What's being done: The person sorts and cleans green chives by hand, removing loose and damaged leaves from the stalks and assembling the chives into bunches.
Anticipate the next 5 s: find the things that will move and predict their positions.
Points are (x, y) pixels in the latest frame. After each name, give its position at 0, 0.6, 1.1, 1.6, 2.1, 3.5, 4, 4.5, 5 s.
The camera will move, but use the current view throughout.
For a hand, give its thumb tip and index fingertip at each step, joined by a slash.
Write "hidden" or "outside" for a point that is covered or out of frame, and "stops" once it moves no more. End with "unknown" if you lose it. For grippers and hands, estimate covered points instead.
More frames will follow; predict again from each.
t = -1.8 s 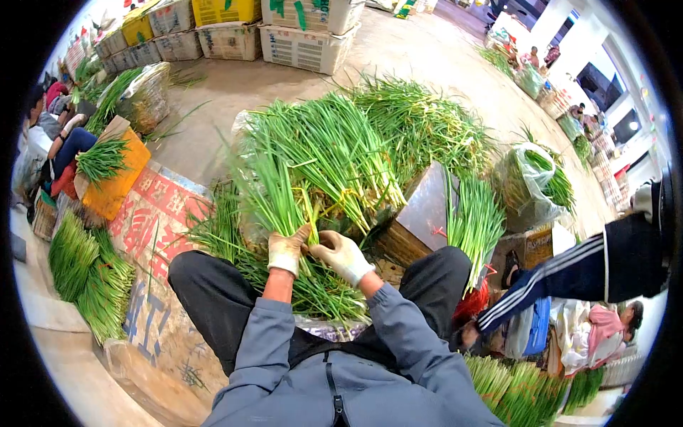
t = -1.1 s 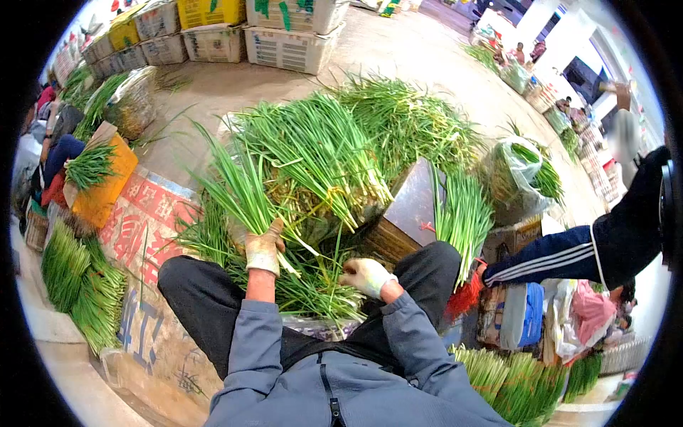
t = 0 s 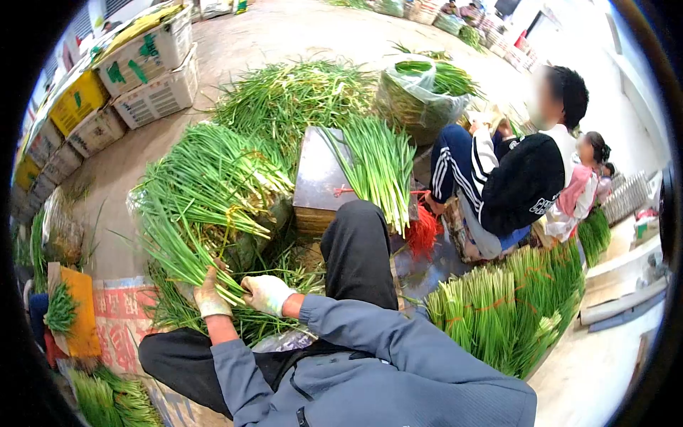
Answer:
bunch of green chives: (187, 254) (144, 239) (225, 148) (287, 120) (383, 152) hidden hidden hidden hidden
bunch of green chives: hidden hidden hidden hidden hidden hidden hidden (202, 207) (187, 220)
left hand: (213, 269)/(208, 263) (176, 241)/(174, 231) (249, 166)/(242, 163) (311, 130)/(299, 125) (387, 186)/(374, 167) (370, 194)/(358, 187) (351, 165)/(343, 156) (258, 287)/(257, 277) (187, 250)/(191, 249)
right hand: (245, 295)/(248, 290) (373, 187)/(372, 181) (404, 164)/(403, 161) (448, 161)/(444, 159) (417, 256)/(417, 250) (396, 197)/(401, 193) (414, 199)/(414, 198) (270, 216)/(277, 206) (244, 251)/(252, 259)

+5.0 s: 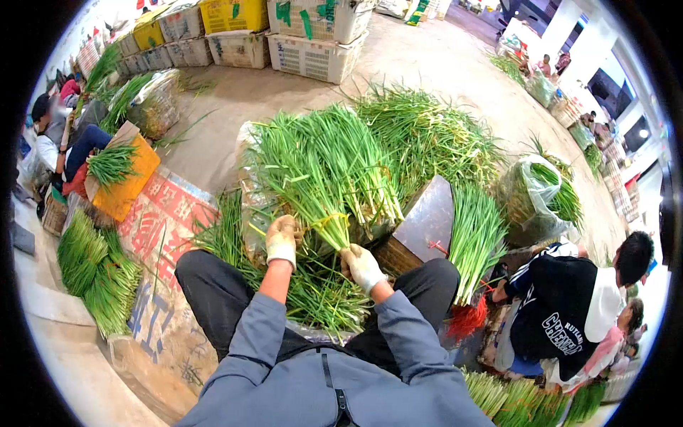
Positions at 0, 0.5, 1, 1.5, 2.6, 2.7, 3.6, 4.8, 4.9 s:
bunch of green chives: (312, 194) (289, 214) (240, 181) (235, 211) (311, 223) (310, 229) (289, 225) (197, 231) (198, 226)
handful of loose chive scraps: hidden hidden hidden hidden hidden hidden (323, 308) (309, 291) (311, 297)
left hand: (290, 215)/(291, 215) (309, 226)/(313, 221) (254, 192)/(270, 191) (233, 191)/(237, 187) (314, 259)/(326, 267) (321, 263)/(333, 268) (305, 252)/(310, 251) (223, 234)/(225, 223) (226, 230)/(227, 220)
right hand: (342, 250)/(343, 260) (318, 295)/(324, 278) (306, 304)/(312, 299) (310, 252)/(317, 243) (321, 273)/(317, 279) (320, 276)/(317, 287) (343, 293)/(354, 286) (280, 293)/(301, 279) (289, 313)/(293, 302)

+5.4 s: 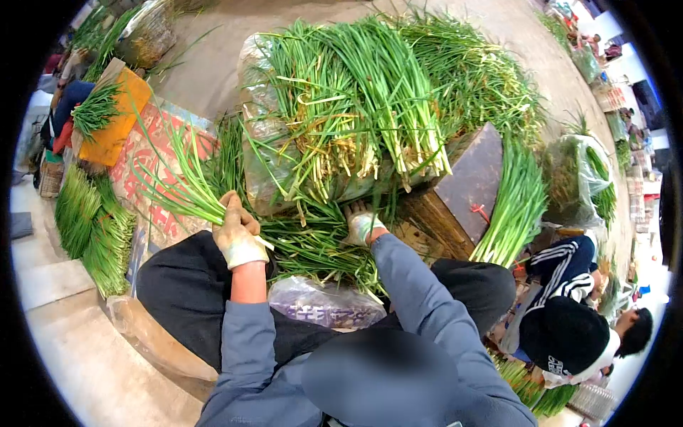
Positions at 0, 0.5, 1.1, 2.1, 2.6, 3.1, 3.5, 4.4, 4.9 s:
bunch of green chives: (197, 194) (206, 169) (215, 180) (211, 181) (204, 188) (223, 173) (217, 178) (257, 155) (263, 149)
handful of loose chive scraps: (320, 248) (312, 249) (328, 255) (341, 256) (399, 267) (593, 42) hidden hidden hidden
left hand: (233, 197)/(231, 192) (243, 182)/(242, 179) (251, 190)/(254, 186) (257, 193)/(260, 186) (244, 196)/(248, 189) (259, 180)/(265, 171) (258, 184)/(263, 178) (295, 174)/(298, 171) (297, 165)/(299, 163)
right hand: (345, 243)/(351, 210) (338, 227)/(340, 227) (326, 281)/(333, 243) (322, 251)/(323, 248) (403, 275)/(398, 269) (581, 63)/(567, 46) (471, 194)/(483, 202) (486, 197)/(488, 195) (551, 93)/(558, 88)

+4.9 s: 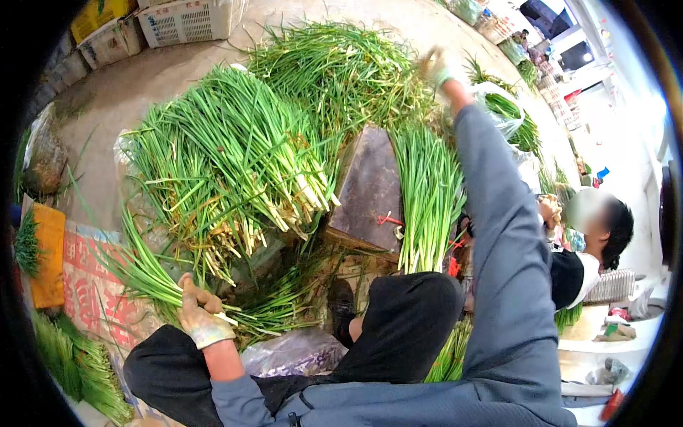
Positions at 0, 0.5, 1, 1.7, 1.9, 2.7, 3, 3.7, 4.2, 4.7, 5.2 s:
bunch of green chives: (153, 280) (150, 295) (145, 316) (126, 307) (150, 305) (197, 286) (193, 273) (176, 305) (190, 296) (125, 348) (139, 314)
left hand: (185, 281)/(187, 275) (182, 292)/(183, 286) (186, 318)/(185, 312) (182, 320)/(181, 314) (199, 321)/(198, 317) (230, 310)/(233, 314) (235, 306)/(233, 301) (215, 335)/(212, 318) (234, 329)/(227, 312) (170, 384)/(159, 348) (173, 326)/(173, 319)
right hand: (420, 66)/(429, 56) (397, 231)/(402, 227) (356, 242)/(353, 235) (240, 225)/(253, 217) (260, 281)/(268, 273) (248, 314)/(252, 312) (260, 320)/(260, 320) (253, 362)/(254, 345) (247, 343)/(250, 334) (271, 323)/(276, 310) (250, 292)/(252, 283)

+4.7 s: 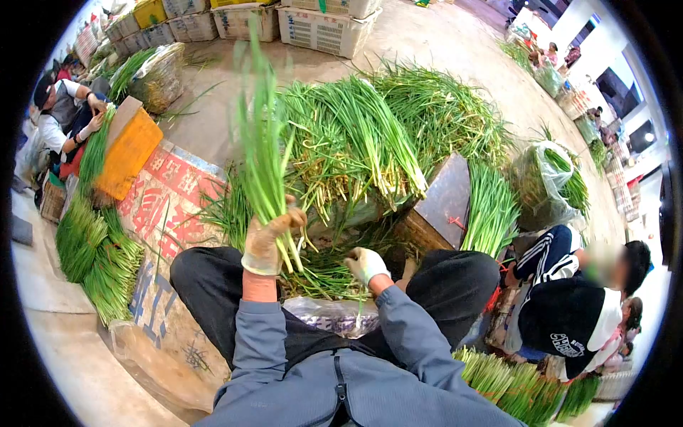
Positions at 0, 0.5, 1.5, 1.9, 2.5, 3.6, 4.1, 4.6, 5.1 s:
bunch of green chives: (265, 176) (260, 188) (225, 171) (262, 160) (303, 173) (273, 170) (233, 182) (266, 169) (291, 187)
left hand: (287, 214)/(287, 196) (285, 208)/(285, 207) (266, 193)/(264, 191) (292, 187)/(286, 186) (326, 202)/(319, 205) (292, 201)/(292, 195) (264, 193)/(264, 198) (296, 191)/(291, 193) (316, 211)/(320, 209)
right hand: (346, 261)/(353, 256) (336, 236)/(338, 233) (342, 230)/(350, 229) (364, 161)/(368, 167) (338, 228)/(343, 229) (317, 231)/(314, 220) (344, 257)/(339, 255) (321, 216)/(325, 209) (326, 225)/(318, 234)

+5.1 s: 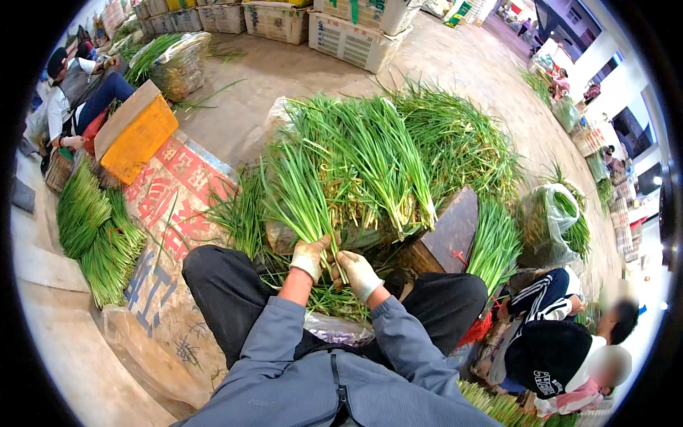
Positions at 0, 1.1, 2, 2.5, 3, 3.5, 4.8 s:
bunch of green chives: (306, 208) (270, 187) (278, 177) (263, 187) (267, 182) (264, 182) (259, 195)
large bunch of untrimmed chives: (393, 171) (392, 169) (408, 159) (376, 144) (345, 141) (356, 154) (348, 166)
left hand: (328, 235)/(332, 232) (300, 214)/(300, 210) (316, 218)/(311, 214) (304, 222)/(300, 219) (303, 221)/(298, 217) (302, 221)/(297, 219) (288, 222)/(296, 214)
right hand: (337, 252)/(328, 259) (429, 186)/(451, 182) (392, 190)/(419, 191) (388, 184)/(417, 166) (342, 209)/(352, 172) (368, 210)/(378, 195) (393, 205)/(391, 207)

